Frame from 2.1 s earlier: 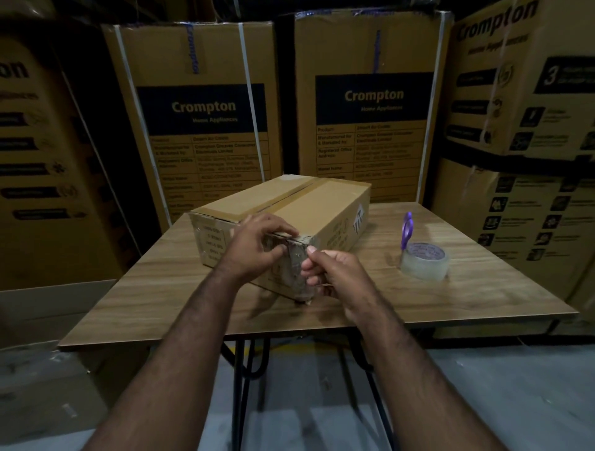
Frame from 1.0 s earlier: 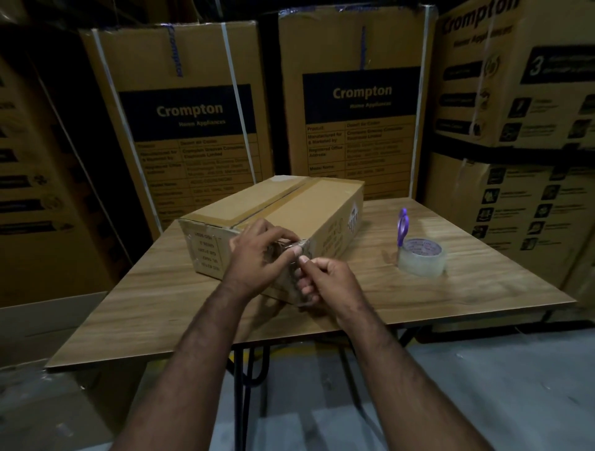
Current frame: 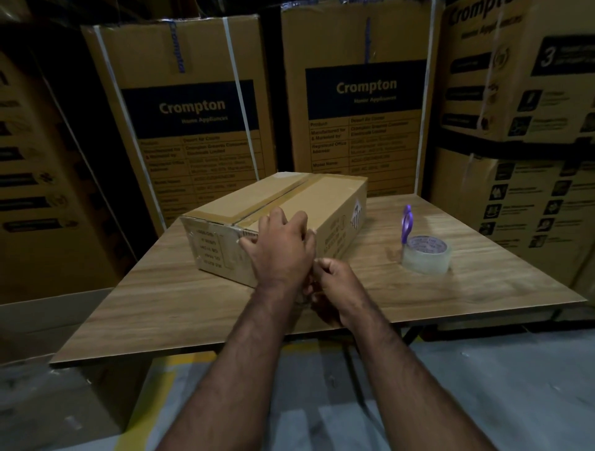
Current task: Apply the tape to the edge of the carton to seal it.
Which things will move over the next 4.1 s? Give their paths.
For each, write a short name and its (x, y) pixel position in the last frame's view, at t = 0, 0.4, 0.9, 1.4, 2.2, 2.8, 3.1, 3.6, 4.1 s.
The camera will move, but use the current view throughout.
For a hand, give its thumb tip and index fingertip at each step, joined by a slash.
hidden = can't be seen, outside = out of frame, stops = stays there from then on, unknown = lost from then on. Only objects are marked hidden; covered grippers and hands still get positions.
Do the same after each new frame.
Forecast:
left hand: (312, 228)/(305, 228) (290, 250)/(288, 242) (297, 249)/(285, 243) (304, 258)/(288, 240) (301, 261)/(288, 240) (294, 252)/(289, 241) (302, 263)/(289, 240) (303, 272)/(289, 240) (304, 263)/(295, 239)
right hand: (306, 259)/(302, 275) (303, 256)/(300, 275) (304, 256)/(300, 274) (296, 273)/(300, 281) (296, 279)/(314, 293) (291, 295)/(308, 304) (296, 288)/(311, 298) (293, 286)/(322, 277) (268, 272)/(307, 241)

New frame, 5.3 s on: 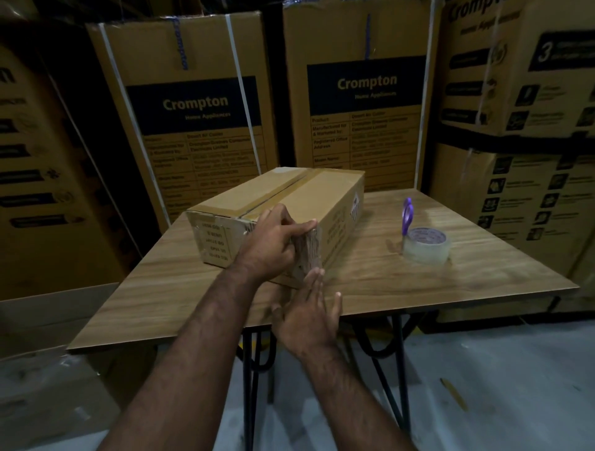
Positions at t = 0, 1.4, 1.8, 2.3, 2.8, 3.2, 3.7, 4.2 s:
left hand: (295, 240)/(313, 220) (282, 246)/(305, 224) (287, 250)/(310, 225) (272, 246)/(297, 227) (274, 246)/(297, 227) (276, 247)/(299, 229) (269, 247)/(297, 229) (278, 248)/(299, 226)
right hand: (276, 300)/(321, 269) (271, 289)/(330, 237) (269, 291)/(324, 235) (299, 243)/(289, 244) (304, 237)/(294, 236) (287, 241)/(275, 247) (305, 278)/(293, 283) (283, 264)/(322, 227)

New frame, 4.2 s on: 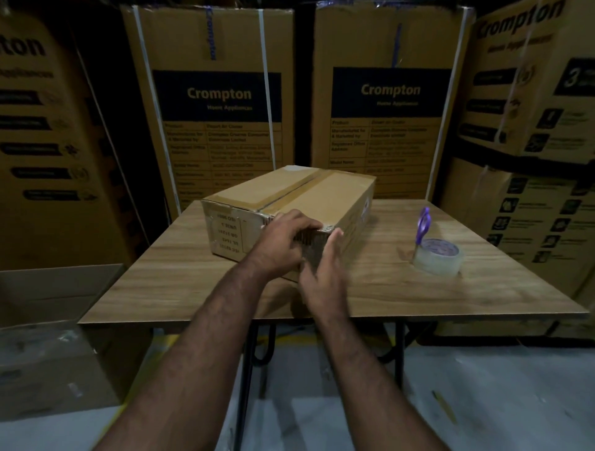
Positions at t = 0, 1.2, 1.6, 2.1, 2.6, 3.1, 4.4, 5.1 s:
left hand: (295, 245)/(318, 225) (310, 245)/(331, 225) (298, 245)/(325, 222) (322, 235)/(314, 225) (312, 228)/(313, 218) (307, 222)/(309, 217) (321, 217)/(314, 196) (322, 233)/(314, 203)
right hand: (298, 261)/(341, 228) (289, 267)/(348, 223) (307, 247)/(352, 210) (325, 235)/(332, 224) (337, 232)/(336, 221) (338, 225)/(342, 223) (333, 210)/(337, 194) (325, 231)/(335, 212)

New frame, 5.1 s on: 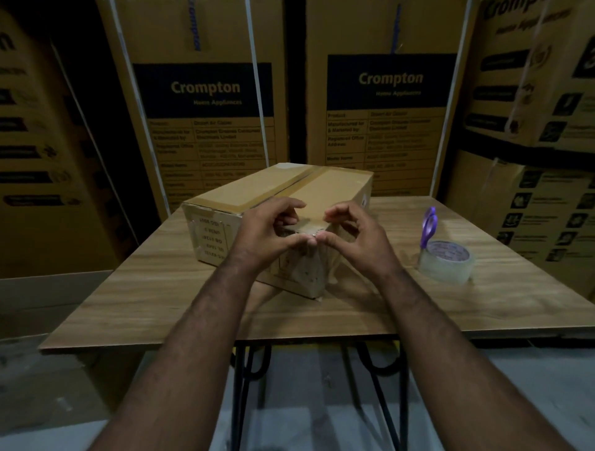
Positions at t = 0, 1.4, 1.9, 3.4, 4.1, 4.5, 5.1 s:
left hand: (313, 240)/(304, 205) (297, 232)/(321, 230) (293, 235)/(318, 228) (291, 242)/(316, 227) stops
right hand: (317, 237)/(329, 214) (265, 272)/(328, 231) (276, 309)/(333, 271) (317, 269)/(328, 248) (276, 311)/(333, 269) (270, 311)/(331, 262) (265, 309)/(331, 271)

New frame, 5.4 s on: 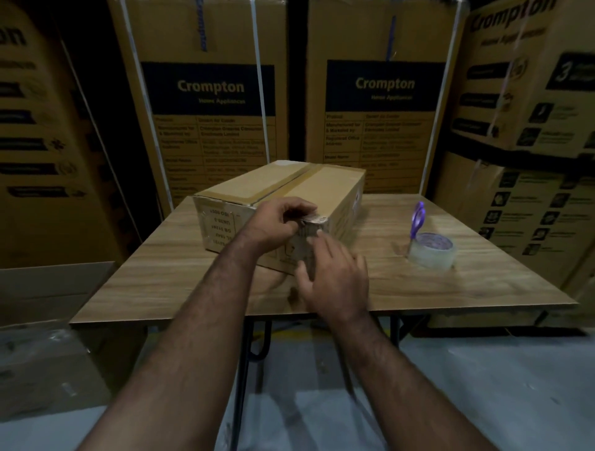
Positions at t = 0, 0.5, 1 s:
small brown cardboard carton: (282, 213) (282, 215) (315, 218)
strip of clear tape: (318, 250) (319, 257) (381, 248)
left hand: (291, 227)/(314, 210) (269, 217)/(272, 204) (332, 222)/(340, 209)
right hand: (301, 264)/(313, 240) (306, 221)/(309, 215) (384, 219)/(383, 213)

